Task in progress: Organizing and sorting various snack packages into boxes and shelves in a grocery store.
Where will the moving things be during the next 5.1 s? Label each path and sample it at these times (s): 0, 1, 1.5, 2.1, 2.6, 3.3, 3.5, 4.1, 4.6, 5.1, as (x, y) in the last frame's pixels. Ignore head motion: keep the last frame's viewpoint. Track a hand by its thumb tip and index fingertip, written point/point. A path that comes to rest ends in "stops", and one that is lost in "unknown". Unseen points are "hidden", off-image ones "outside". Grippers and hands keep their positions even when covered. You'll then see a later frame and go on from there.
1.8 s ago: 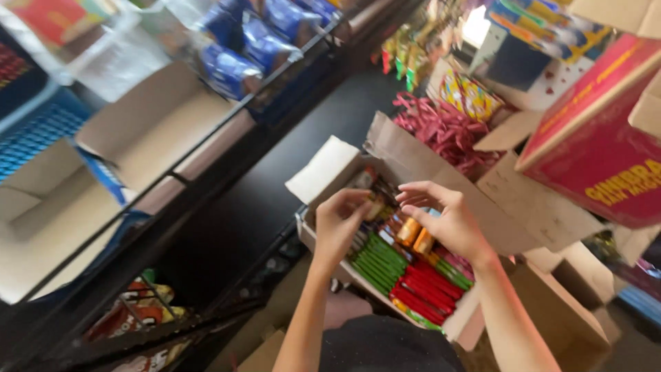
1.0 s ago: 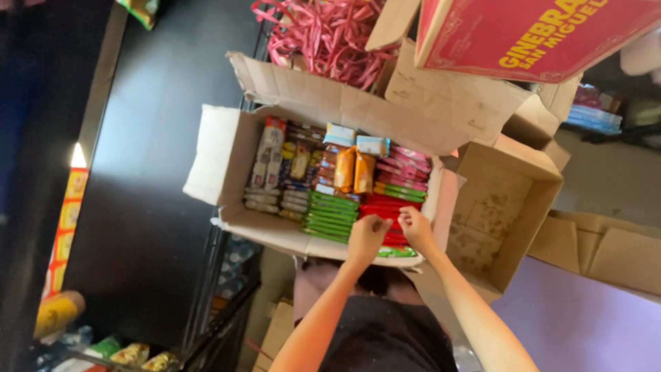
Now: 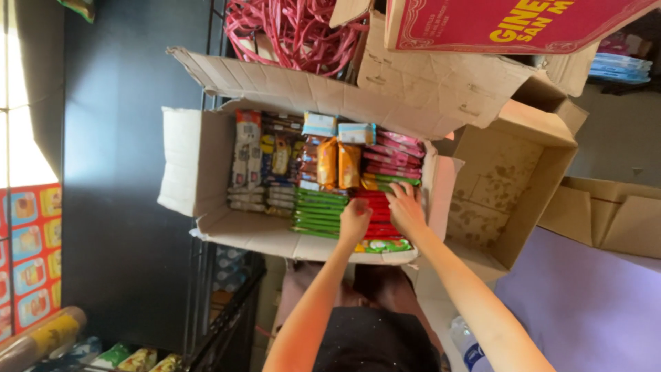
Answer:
green and orange snack packs: (390, 183) (342, 186) (333, 195) (370, 190) (382, 232) (288, 243) (207, 251) outside hidden outside
left hand: (369, 207)/(367, 202) (354, 206)/(353, 202) (347, 211)/(339, 196) (363, 202)/(367, 188) (382, 250)/(380, 219) outside outside unknown
right hand: (392, 208)/(387, 192) (395, 205)/(388, 192) (403, 207)/(397, 203) (377, 252)/(372, 231) (401, 227)/(389, 213) (268, 360)/(248, 298) outside unknown

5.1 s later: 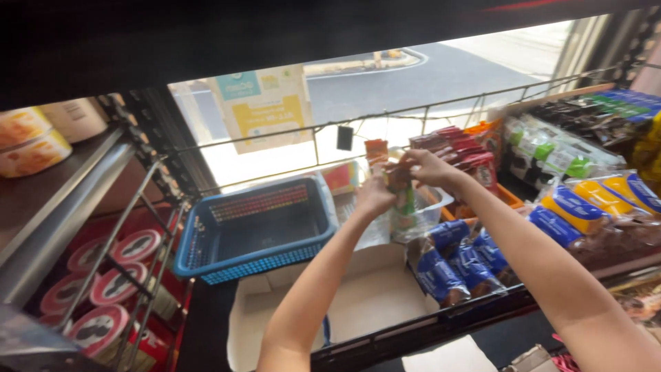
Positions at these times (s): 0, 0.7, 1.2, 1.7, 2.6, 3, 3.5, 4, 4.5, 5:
left hand: (401, 196)/(380, 166) (383, 181)/(387, 175) (396, 184)/(391, 164) (436, 203)/(436, 196) outside outside outside outside outside outside
right hand: (401, 174)/(399, 166) (409, 215)/(406, 202) (407, 209)/(405, 198) (457, 233)/(451, 217) outside outside outside outside outside outside

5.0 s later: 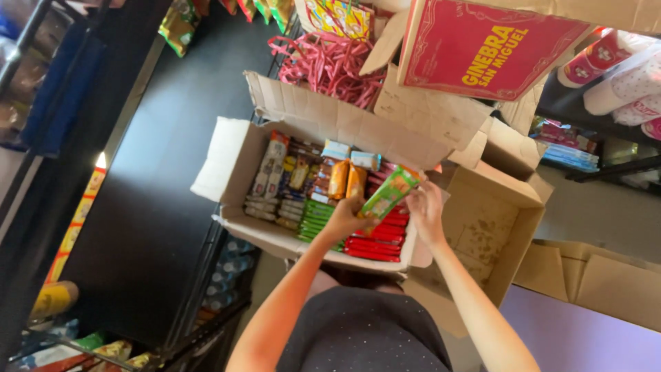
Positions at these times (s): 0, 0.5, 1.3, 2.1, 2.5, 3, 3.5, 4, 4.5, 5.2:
green and orange snack pack: (388, 196) (337, 203) outside hidden hidden outside outside outside outside outside
left hand: (377, 220)/(366, 213) (358, 250)/(354, 234) outside outside unknown
right hand: (411, 198)/(417, 185) (342, 185)/(336, 177) outside unknown

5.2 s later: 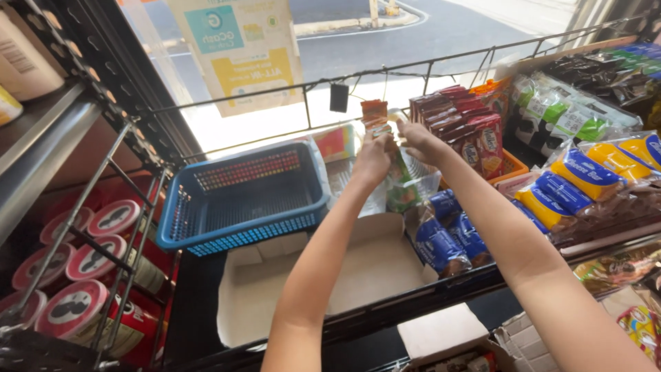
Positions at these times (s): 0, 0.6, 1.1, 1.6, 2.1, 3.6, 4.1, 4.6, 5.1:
left hand: (391, 153)/(391, 141) (396, 161)/(398, 136) (405, 164)/(383, 124) (406, 156)/(396, 129) (510, 215)/(492, 229) outside outside outside outside
right hand: (399, 120)/(395, 129) (393, 104)/(373, 121) (417, 103)/(400, 121) (427, 132)/(421, 134) (516, 214)/(513, 207) outside outside outside outside

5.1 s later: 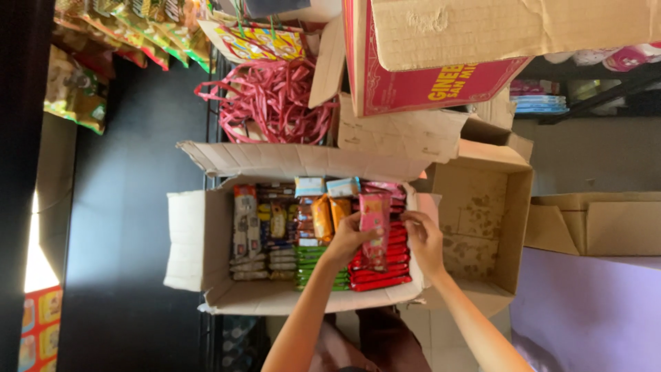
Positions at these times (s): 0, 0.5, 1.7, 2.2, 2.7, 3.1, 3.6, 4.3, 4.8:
pair of pink snack packs: (374, 229) (394, 236) (359, 244) (295, 331) outside outside hidden hidden hidden
left hand: (379, 231)/(380, 220) (393, 262)/(394, 247) (333, 255)/(329, 225) (255, 359)/(217, 306) outside unknown
right hand: (408, 223)/(405, 215) (400, 217)/(402, 200) (373, 218)/(375, 207) (314, 290)/(306, 261) outside unknown

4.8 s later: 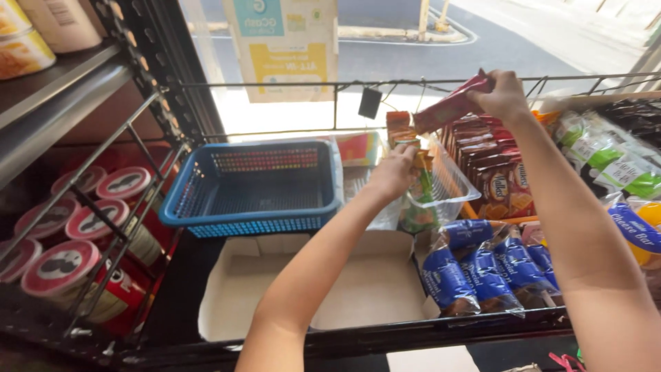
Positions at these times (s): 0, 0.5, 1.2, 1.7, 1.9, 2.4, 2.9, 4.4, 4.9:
pair of pink snack packs: (450, 105) (434, 117) (418, 131) (421, 129) (421, 126) (438, 131) (438, 131) hidden hidden
left hand: (417, 174)/(416, 149) (417, 173)/(415, 151) (412, 173)/(411, 149) (413, 174)/(414, 151) (412, 175)/(414, 150) (447, 179)/(443, 152) outside outside outside
right hand: (468, 96)/(475, 87) (449, 100)/(437, 89) (425, 130)/(418, 119) (426, 159)/(420, 149) (428, 151)/(418, 143) (482, 159)/(469, 150) outside outside outside

